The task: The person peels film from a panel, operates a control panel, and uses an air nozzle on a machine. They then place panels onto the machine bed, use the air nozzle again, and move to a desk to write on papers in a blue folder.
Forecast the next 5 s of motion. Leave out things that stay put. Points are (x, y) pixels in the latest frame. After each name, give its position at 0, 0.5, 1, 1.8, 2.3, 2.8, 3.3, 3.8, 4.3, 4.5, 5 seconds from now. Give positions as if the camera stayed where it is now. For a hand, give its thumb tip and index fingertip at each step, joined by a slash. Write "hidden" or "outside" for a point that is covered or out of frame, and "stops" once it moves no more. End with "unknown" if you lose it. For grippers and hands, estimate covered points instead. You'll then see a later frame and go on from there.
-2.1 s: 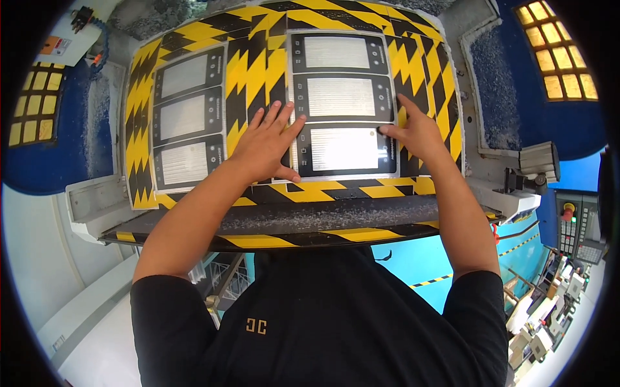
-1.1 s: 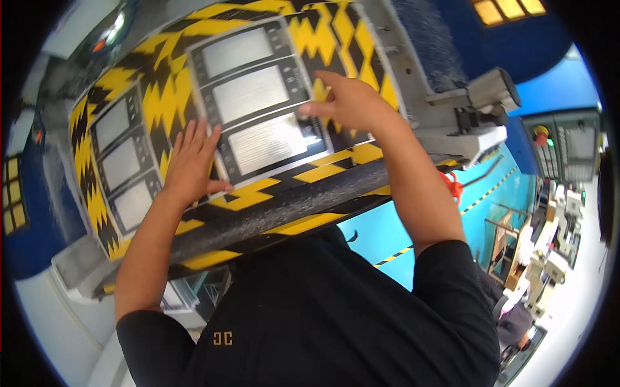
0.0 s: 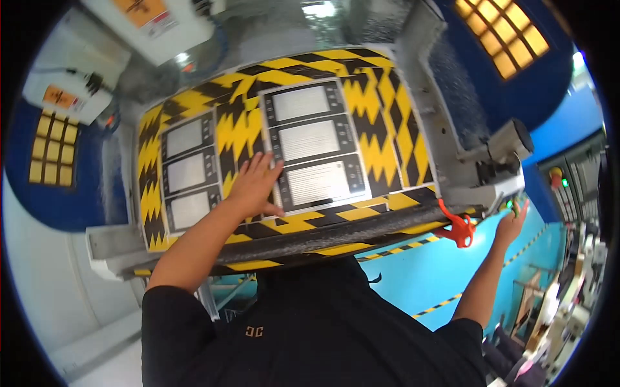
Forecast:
left hand: (278, 213)/(279, 162) (287, 261)/(289, 229) (271, 336)/(269, 324) (311, 364)/(312, 361) outside outside outside outside outside outside outside
right hand: (514, 211)/(521, 197) (447, 255)/(452, 246) (405, 279)/(408, 274) (383, 286)/(387, 288) (272, 365)/(264, 363) (256, 386)/outside (233, 382)/(233, 379) outside outside outside outside

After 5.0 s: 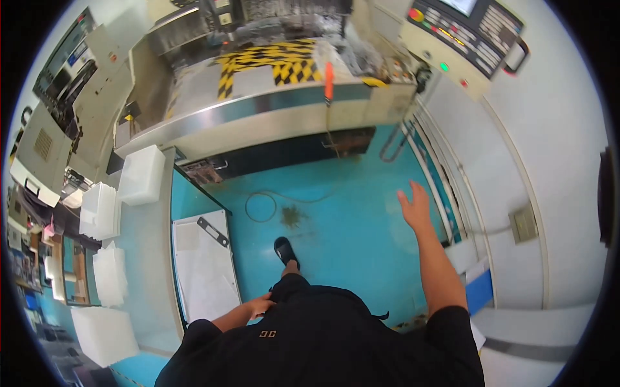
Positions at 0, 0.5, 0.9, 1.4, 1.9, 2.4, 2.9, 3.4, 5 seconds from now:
orange air nozzle gun: (328, 81) (338, 62) (265, 28) (260, 43) (266, 63) (280, 74) (300, 49) (232, 69) (290, 81)
translucent plastic panel: (252, 81) (252, 81) (252, 81) (252, 81) (252, 81) (256, 85) (212, 72) (137, 264) hidden
left hand: (279, 302)/(274, 295) (219, 225)/(218, 219) (224, 176)/(226, 179) (220, 101)/(227, 103) (242, 84)/(241, 90) (245, 96)/(243, 100) (224, 89)/(221, 88) (154, 289)/(152, 290) (145, 202)/(146, 221)
right hand: (398, 196)/(412, 184) (333, 71)/(342, 70) (285, 37)/(293, 32) (277, 53)/(286, 49) (275, 78)/(283, 76) (290, 87)/(295, 82) (302, 62)/(305, 62) (240, 74)/(243, 74) (294, 84)/(300, 80)

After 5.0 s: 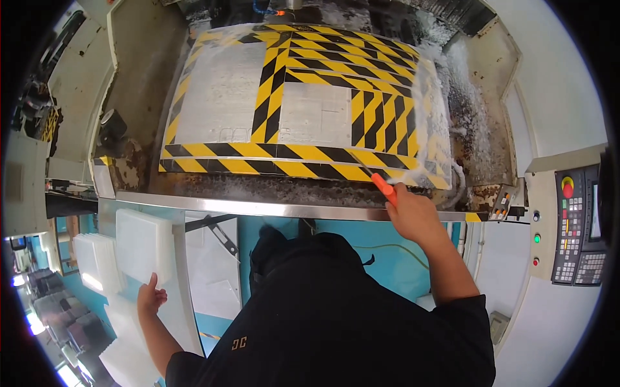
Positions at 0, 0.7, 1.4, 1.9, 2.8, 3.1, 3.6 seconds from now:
orange air nozzle gun: (384, 188) (370, 144) (382, 165) (438, 225) stops
translucent plastic panel: (143, 247) (143, 247) (129, 252) (314, 108) (317, 116) stops
left hand: (153, 271)/(158, 287) (159, 276)/(157, 285) (123, 295)/(124, 287) (274, 126)/(277, 131) (278, 139)/(289, 116) (278, 140)/(288, 117) (273, 140)/(285, 119)
right hand: (389, 205)/(398, 193) (367, 158)/(376, 153) (381, 177)/(391, 176) (352, 121)/(349, 121) (347, 133)/(357, 130) stops

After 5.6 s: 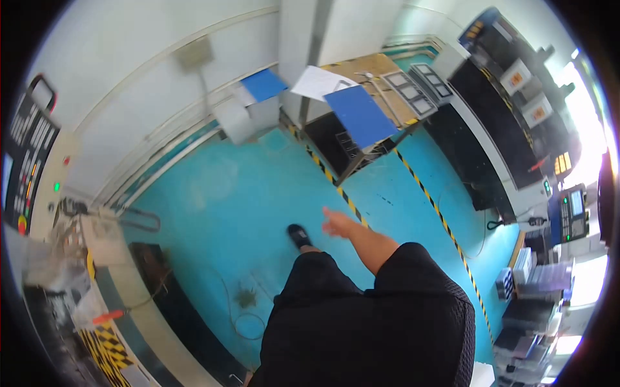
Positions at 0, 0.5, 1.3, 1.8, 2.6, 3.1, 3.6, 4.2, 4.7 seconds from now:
blue folder with attached drawing sheet: (358, 115) (377, 111) (483, 193) (504, 269) (490, 360) outside outside outside hidden
left hand: (259, 348)/(258, 341) (261, 185)/(257, 187) (405, 132)/(404, 129) (454, 190)/(454, 189) (513, 269)/(512, 268) (511, 325)/(510, 323) (511, 370)/(510, 368) (504, 381)/(503, 380) outside
right hand: (325, 211)/(326, 220) (370, 137)/(366, 140) (448, 227)/(448, 227) (468, 280)/(468, 277) (477, 355)/(477, 352) outside outside outside outside

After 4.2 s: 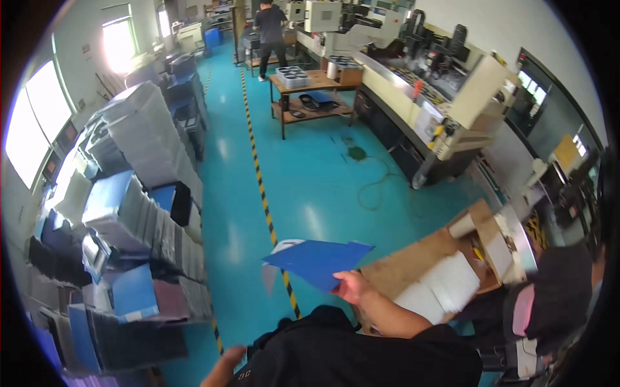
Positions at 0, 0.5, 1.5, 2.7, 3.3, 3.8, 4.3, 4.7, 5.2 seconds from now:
blue folder with attached drawing sheet: (318, 261) (284, 142) (236, 57) (187, 51) (149, 64) (119, 81) (103, 99) (96, 113) (90, 122)
left hand: (245, 338)/(245, 338) (226, 203)/(227, 213) (219, 92)/(219, 99) (190, 72)/(189, 76) (160, 80)/(163, 83) (122, 82)/(122, 85) (106, 97)/(105, 100) (96, 110)/(96, 113) (90, 117)/(91, 119)
right hand: (335, 272)/(327, 271) (292, 139)/(289, 140) (242, 54)/(240, 55) (192, 47)/(190, 48) (152, 61)/(150, 63) (122, 75)/(121, 78) (104, 96)/(105, 97) (104, 109)/(104, 112) (88, 124)/(90, 126)

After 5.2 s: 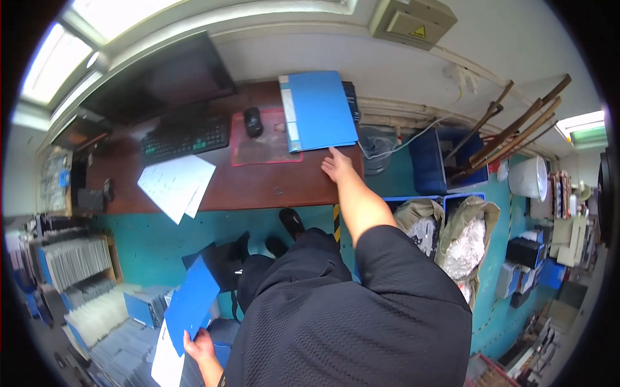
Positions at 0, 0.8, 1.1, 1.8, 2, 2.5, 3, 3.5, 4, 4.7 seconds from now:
blue folder with attached drawing sheet: (191, 304) (166, 278) (160, 259) (112, 189) (104, 173) (121, 174) (115, 199) (119, 211) (127, 206) (132, 208)
light blue binder with white spine: (318, 110) (302, 130) (294, 130) (303, 138) (301, 139) (306, 142) (283, 152) stops
dark wooden desk drawer: hidden hidden hidden hidden hidden hidden (179, 213) (148, 255) stops
left hand: (183, 327)/(185, 321) (158, 307)/(160, 299) (150, 291)/(150, 280) (92, 212)/(99, 198) (90, 201)/(95, 190) (106, 203)/(108, 190) (106, 230)/(105, 216) (108, 239)/(107, 226) (112, 236)/(112, 221) (116, 235)/(116, 220)
right hand: (332, 145)/(332, 150) (307, 169)/(304, 172) (303, 166)/(301, 175) (323, 178)/(324, 178) (326, 182)/(327, 183) (338, 181)/(336, 181) (235, 195)/(234, 189) (203, 248)/(205, 244) (211, 234)/(210, 227) (215, 223)/(215, 221)

